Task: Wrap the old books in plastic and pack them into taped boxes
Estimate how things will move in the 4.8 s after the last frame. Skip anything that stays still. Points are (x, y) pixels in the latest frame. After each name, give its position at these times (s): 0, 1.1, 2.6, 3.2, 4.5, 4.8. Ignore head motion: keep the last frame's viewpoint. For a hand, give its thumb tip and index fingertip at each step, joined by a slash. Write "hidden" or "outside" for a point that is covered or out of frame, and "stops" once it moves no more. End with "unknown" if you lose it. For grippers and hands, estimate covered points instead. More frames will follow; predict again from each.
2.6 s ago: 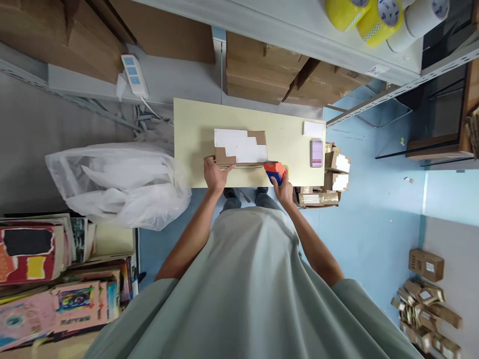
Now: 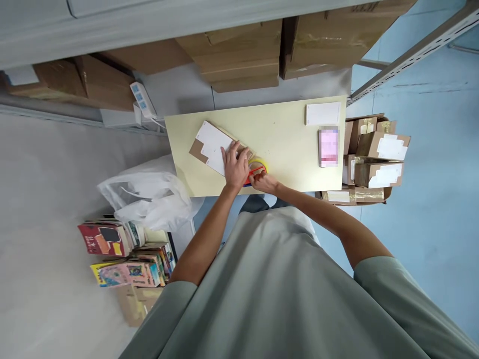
small cardboard box with white labels: (219, 151) (214, 151) (219, 162) (217, 150) (218, 152) (217, 157)
orange and blue tape dispenser: (255, 171) (258, 154) (263, 164) (274, 158) (267, 128) (274, 141)
left hand: (245, 155)/(249, 146) (228, 129)/(219, 115) (248, 164)/(245, 149) (248, 165)/(251, 158) (251, 166)/(252, 159) (252, 163)/(255, 156)
right hand: (257, 179)/(253, 176) (264, 159)/(257, 153) (269, 168)/(262, 163) (274, 165)/(274, 160) (261, 140)/(269, 136) (268, 148)/(279, 141)

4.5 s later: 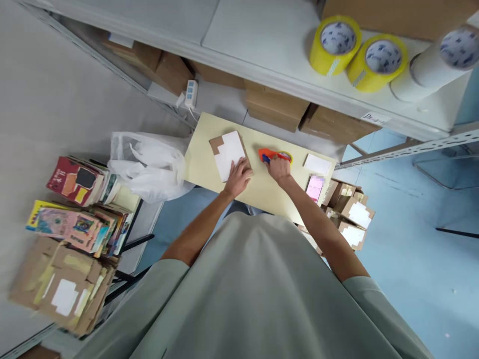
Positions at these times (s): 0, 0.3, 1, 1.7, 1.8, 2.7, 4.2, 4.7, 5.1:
small cardboard box with white labels: (230, 156) (228, 158) (200, 155) (232, 163) (232, 163) (229, 168) (251, 165) stops
orange and blue tape dispenser: (274, 157) (276, 167) (282, 14) (272, 54) stops
left hand: (250, 178)/(253, 173) (252, 175)/(256, 171) (230, 52)/(238, 47) (227, 141)/(228, 133) (232, 142)/(232, 135) (217, 164)/(215, 160) (230, 176)/(233, 171) unknown
right hand: (266, 162)/(273, 163) (269, 169)/(279, 169) (266, 30)/(285, 16) (256, 173)/(257, 178) (255, 174)/(252, 178) (252, 176)/(251, 180) (265, 187)/(267, 179) stops

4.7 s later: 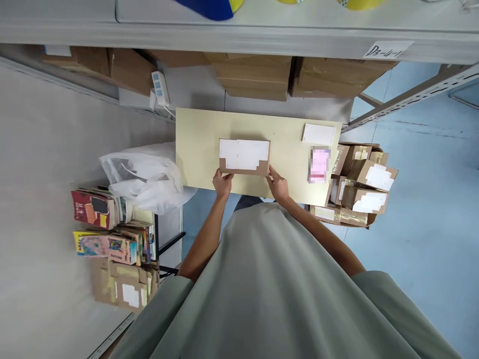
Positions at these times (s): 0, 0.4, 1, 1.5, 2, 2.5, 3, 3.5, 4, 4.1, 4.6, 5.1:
white adhesive label: hidden hidden hidden (315, 134) (314, 134) (317, 133) (323, 130) (348, 134) (320, 131) (317, 132) (316, 131) (294, 124)
right hand: (266, 175)/(266, 165) (267, 176)/(266, 165) (270, 177)/(267, 164) (327, 138)/(328, 136) (323, 139)/(324, 137) (322, 142)/(327, 132) (330, 138)/(324, 134) (365, 139)/(353, 142) (331, 134)/(325, 138) (335, 134)/(330, 140) (331, 134)/(327, 141) (300, 131)/(296, 137)

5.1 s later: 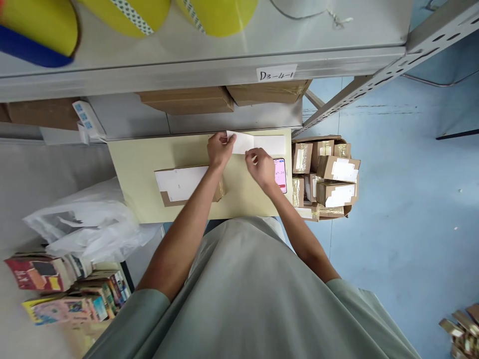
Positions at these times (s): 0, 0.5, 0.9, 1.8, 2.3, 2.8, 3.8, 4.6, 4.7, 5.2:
white adhesive label: (240, 143) (240, 144) (242, 145) (197, 216) (107, 254) (26, 286) outside (15, 282) (33, 273) (69, 229)
left hand: (235, 134)/(234, 137) (225, 136)/(226, 139) (224, 138)/(226, 144) (163, 218)/(174, 220) (25, 262)/(110, 230) outside/(22, 288) outside (9, 295)/(15, 298) (23, 279)/(29, 280) unknown
right hand: (245, 151)/(245, 156) (252, 132)/(255, 145) (252, 133)/(255, 145) (205, 218)/(233, 216) (107, 268)/(125, 258) (21, 299)/(42, 291) (21, 287)/(28, 285) (31, 286)/(23, 293) (42, 279)/(39, 284) (65, 251)/(91, 247)

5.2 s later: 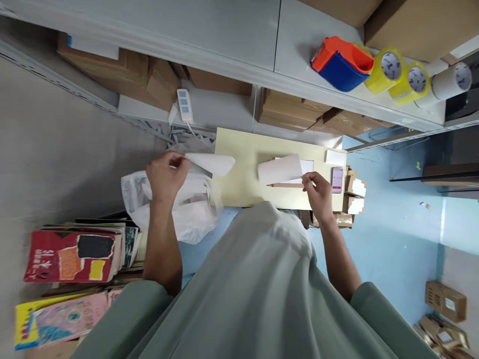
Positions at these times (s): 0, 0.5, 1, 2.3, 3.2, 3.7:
white adhesive label: (280, 170) (290, 175) (315, 176) (303, 188) (291, 172) (291, 172)
right hand: (303, 177)/(302, 181) (306, 179)/(304, 184) (307, 188)/(305, 192) (317, 189)/(314, 193) (304, 172)/(302, 176) (303, 174)/(302, 177)

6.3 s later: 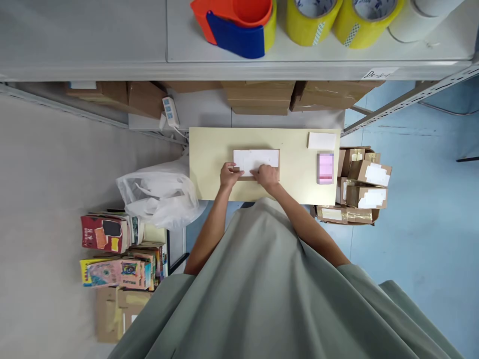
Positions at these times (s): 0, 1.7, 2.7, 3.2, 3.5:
small cardboard box with white labels: (256, 164) (300, 243) (381, 246) (388, 228) (390, 232)
left hand: (244, 173)/(235, 165) (275, 241)/(274, 235) (369, 247)/(362, 248) (370, 238)/(364, 233) (350, 239)/(345, 235)
right hand: (252, 170)/(258, 173) (327, 247)/(322, 233) (408, 249)/(392, 243) (409, 238)/(400, 231) (398, 238)/(386, 232)

